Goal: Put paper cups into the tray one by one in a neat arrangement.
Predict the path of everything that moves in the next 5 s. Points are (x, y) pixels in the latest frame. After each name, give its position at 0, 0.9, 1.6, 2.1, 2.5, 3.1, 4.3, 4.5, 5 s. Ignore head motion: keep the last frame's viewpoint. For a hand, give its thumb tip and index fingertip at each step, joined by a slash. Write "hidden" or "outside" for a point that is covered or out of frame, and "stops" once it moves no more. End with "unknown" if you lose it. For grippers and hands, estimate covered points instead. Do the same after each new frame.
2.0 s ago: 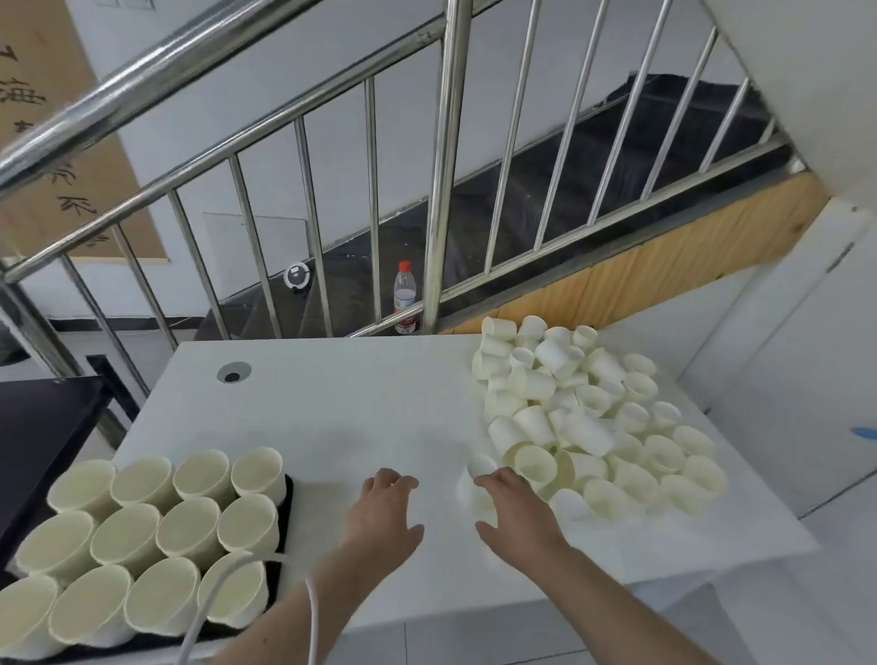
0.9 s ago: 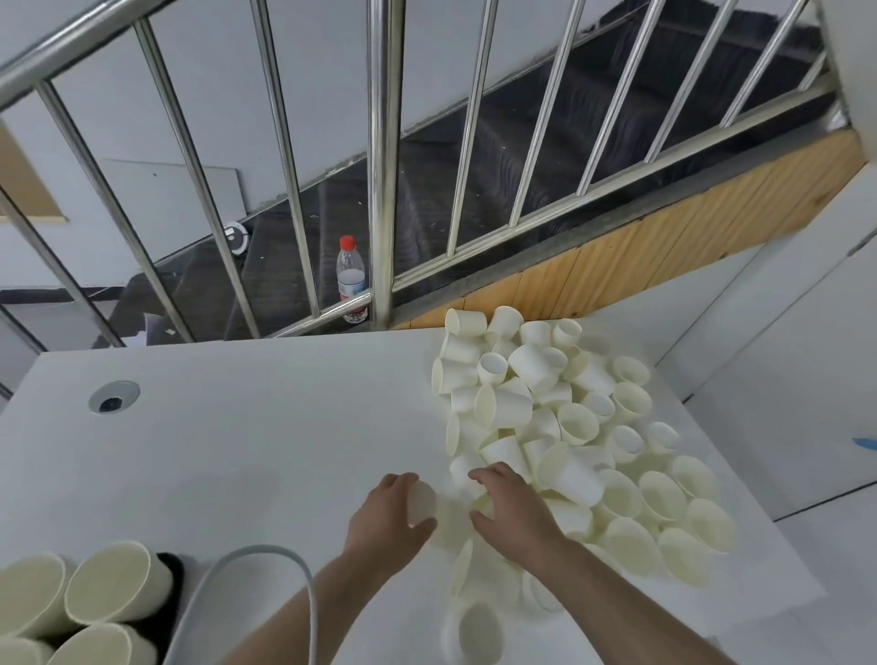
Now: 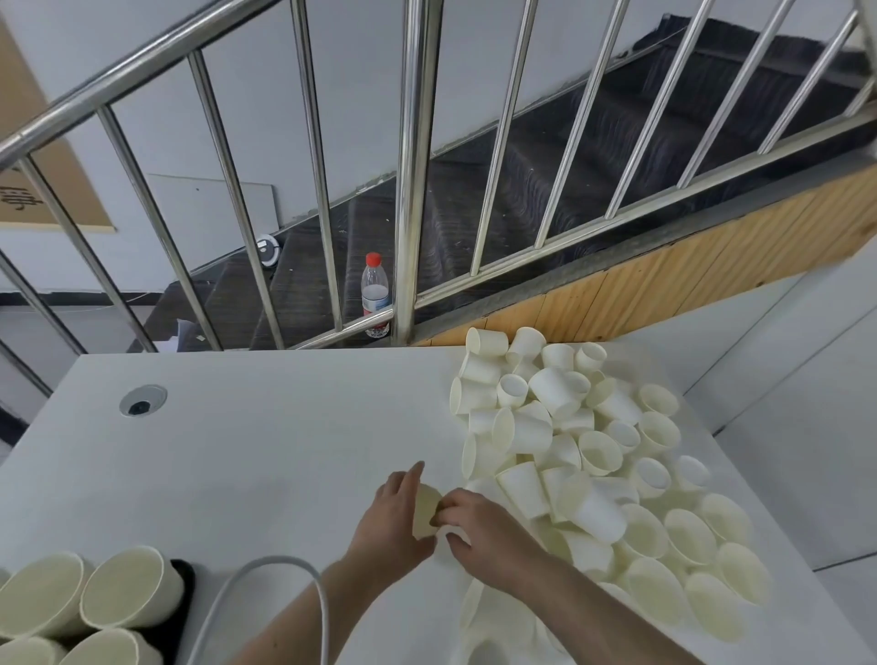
white paper cup: (423, 511) (442, 526) (422, 509) (405, 551) (344, 638) outside outside outside outside
white paper cup: (545, 544) (514, 553) (493, 512) (479, 528) (440, 564) (234, 559) (52, 631) (70, 632) (80, 630)
left hand: (436, 528)/(419, 456) (443, 539)/(451, 480) (432, 604)/(436, 506) (411, 568)/(418, 494) (357, 639)/(362, 546) (23, 662)/(36, 548) outside outside outside
right hand: (448, 524)/(427, 514) (512, 568)/(497, 506) (475, 556)/(467, 503) (458, 570)/(457, 491) (408, 637)/(410, 542) outside/(112, 555) outside outside outside

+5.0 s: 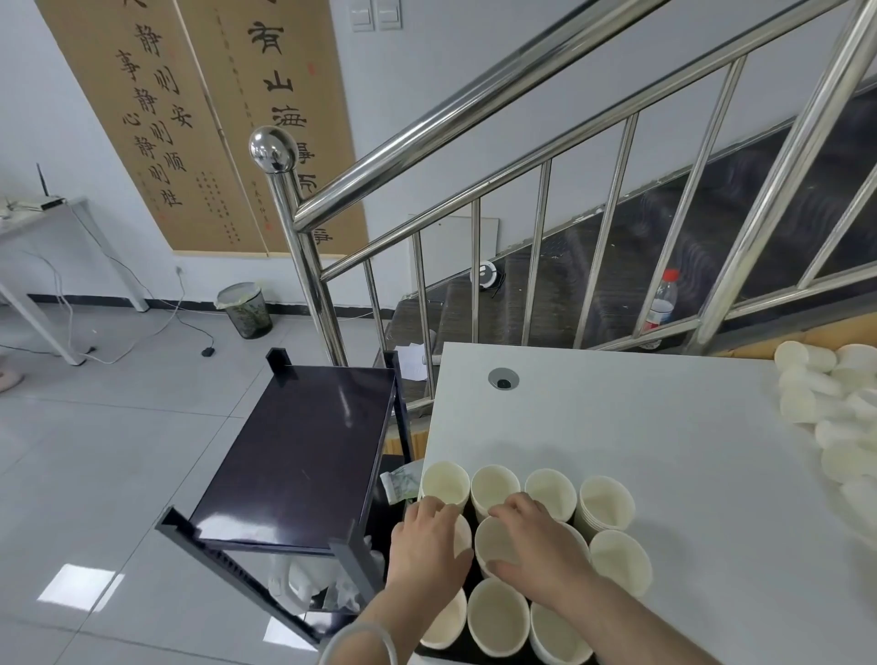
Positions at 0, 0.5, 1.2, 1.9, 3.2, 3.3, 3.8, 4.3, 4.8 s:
white paper cup: hidden hidden outside outside outside outside outside (872, 476) outside
left hand: (471, 538)/(463, 498) (624, 528)/(611, 483) outside outside (876, 487)/outside (865, 479)/(870, 480) outside/(867, 459) (872, 489)/(856, 449) outside/(863, 439)
right hand: (488, 553)/(484, 503) (661, 532)/(654, 482) outside outside outside outside outside outside outside

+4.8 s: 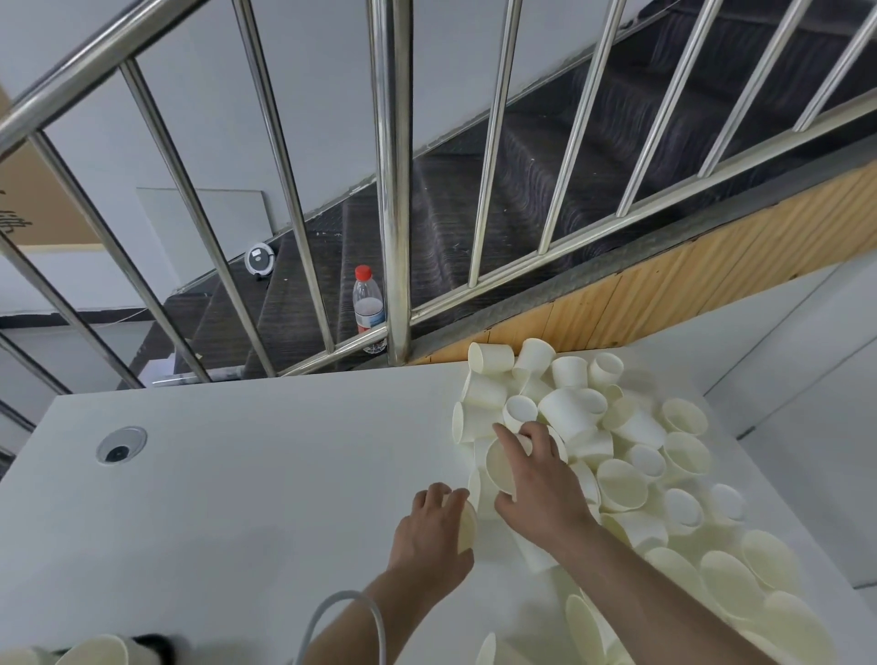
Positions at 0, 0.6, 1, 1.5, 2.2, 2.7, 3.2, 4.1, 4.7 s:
white paper cup: (459, 528) (436, 545) outside outside outside outside outside outside outside
white paper cup: (510, 463) (501, 518) (461, 635) outside outside outside outside outside outside
left hand: (467, 539)/(466, 482) (445, 559)/(441, 492) outside/(389, 629) outside outside outside outside outside outside
right hand: (500, 487)/(497, 420) (492, 553)/(479, 476) outside/(429, 598) outside outside outside outside outside outside

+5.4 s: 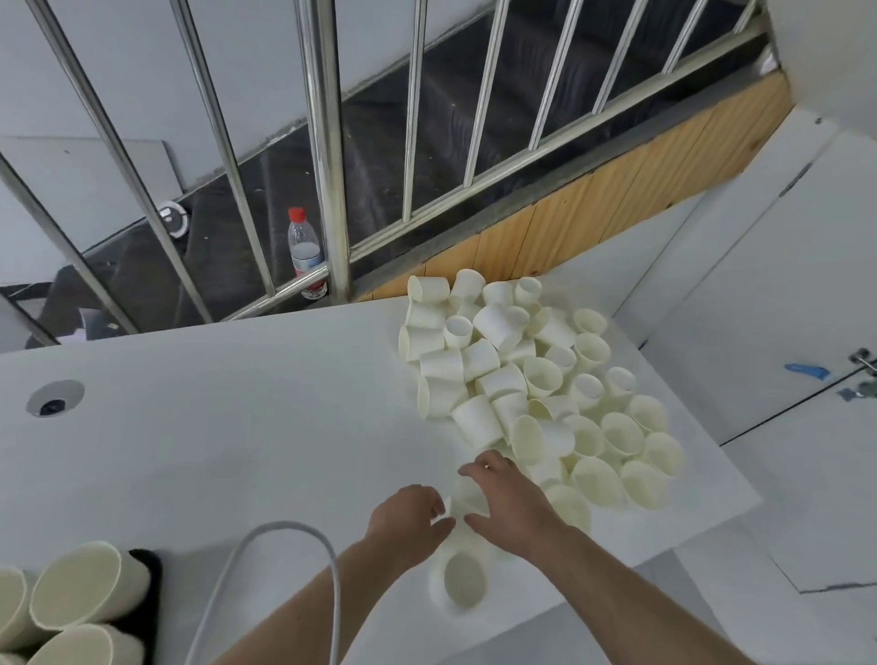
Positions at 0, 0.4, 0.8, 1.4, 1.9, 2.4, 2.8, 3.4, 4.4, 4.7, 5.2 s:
white paper cup: (458, 510) (458, 499) (420, 486) (421, 498) (406, 559) (400, 569) (401, 586) hidden (393, 526) (388, 499) (321, 585)
white paper cup: (459, 580) (459, 580) (459, 580) (459, 580) (455, 588) (452, 513) (437, 493) (435, 500) (438, 516) (439, 491) (402, 554)
left hand: (453, 513)/(443, 505) (444, 499)/(444, 504) (420, 498)/(432, 489) (424, 519)/(423, 457) (409, 578)/(404, 506) (424, 581)/(397, 506) (444, 530)/(406, 465) (453, 524)/(431, 453) (395, 543)/(393, 478) (396, 514)/(389, 451) (336, 596)/(326, 509)
right hand: (462, 507)/(456, 457) (466, 511)/(454, 464) (455, 506)/(445, 460) (449, 549)/(450, 510) (458, 615)/(435, 551) (457, 524)/(448, 479) (460, 469)/(448, 458) (450, 483)/(442, 477) (431, 547)/(416, 480) (435, 508)/(422, 451) (391, 577)/(374, 497)

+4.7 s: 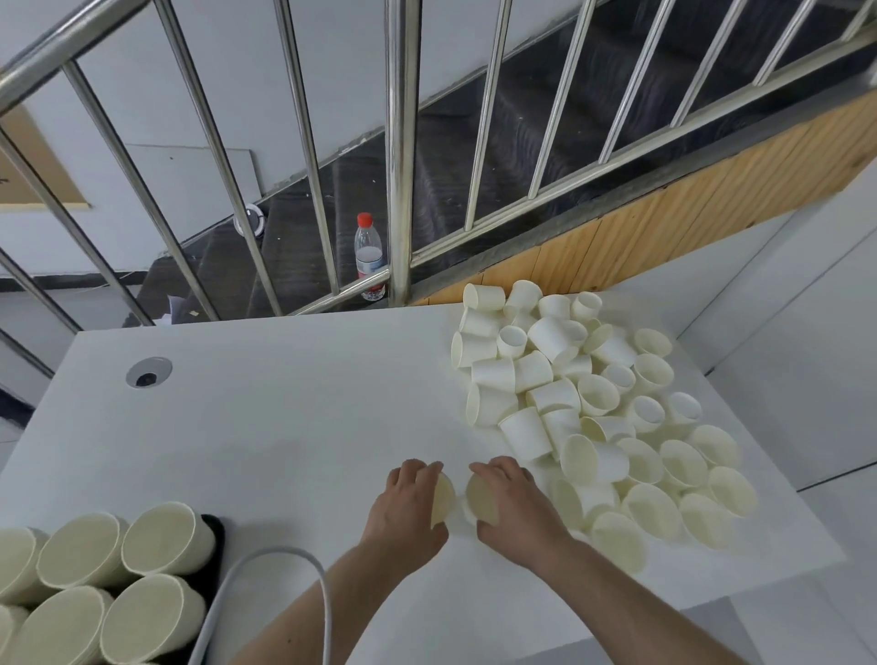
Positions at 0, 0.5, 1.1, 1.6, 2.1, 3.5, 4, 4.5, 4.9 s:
white paper cup: (436, 499) (370, 573) outside outside outside outside outside outside hidden
white paper cup: (485, 498) (450, 547) outside outside outside hidden outside outside hidden
left hand: (442, 514)/(438, 452) (383, 584)/(379, 499) outside/(21, 646) outside outside outside (196, 631)/(206, 556) (396, 582)/(400, 525) (452, 461)/(449, 425)
right hand: (480, 515)/(470, 456) (435, 575)/(424, 494) outside/(131, 614) outside outside outside (252, 632)/(265, 552) (449, 598)/(457, 532) (490, 469)/(499, 429)

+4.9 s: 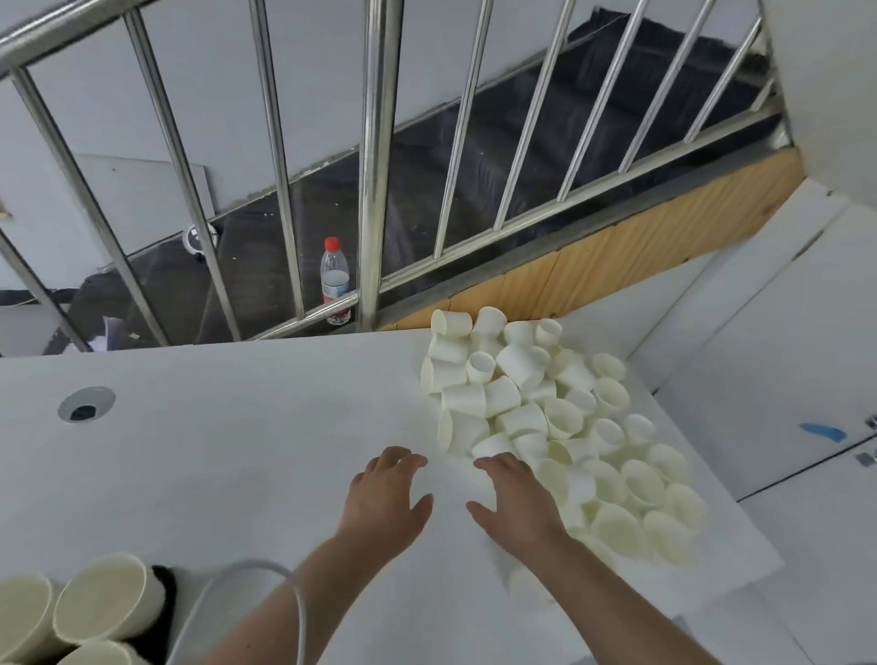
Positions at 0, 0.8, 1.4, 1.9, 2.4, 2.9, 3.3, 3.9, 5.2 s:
white paper cup: (462, 432) (453, 433) (408, 447) (393, 437) (392, 435) (389, 436) (390, 437) (393, 443) (407, 448)
white paper cup: (465, 400) (465, 400) (465, 400) (462, 398) (437, 397) (433, 405) stops
white paper cup: (493, 450) (493, 450) (493, 450) (493, 450) (493, 450) (493, 450) (493, 450) (444, 480) (454, 447)
left hand: (431, 487)/(425, 450) (407, 432)/(401, 403) (417, 450)/(400, 402) (405, 440)/(391, 393) (405, 438)/(386, 391) (401, 441)/(385, 392) (401, 442)/(385, 393) (407, 449)/(390, 400) (411, 457)/(410, 406)
right hand: (467, 493)/(474, 452) (454, 414)/(453, 414) (424, 426)/(424, 423) (477, 391)/(483, 399) (465, 396)/(464, 406) (436, 431)/(441, 431) (407, 468)/(426, 382) (437, 493)/(431, 415) (443, 458)/(446, 413)

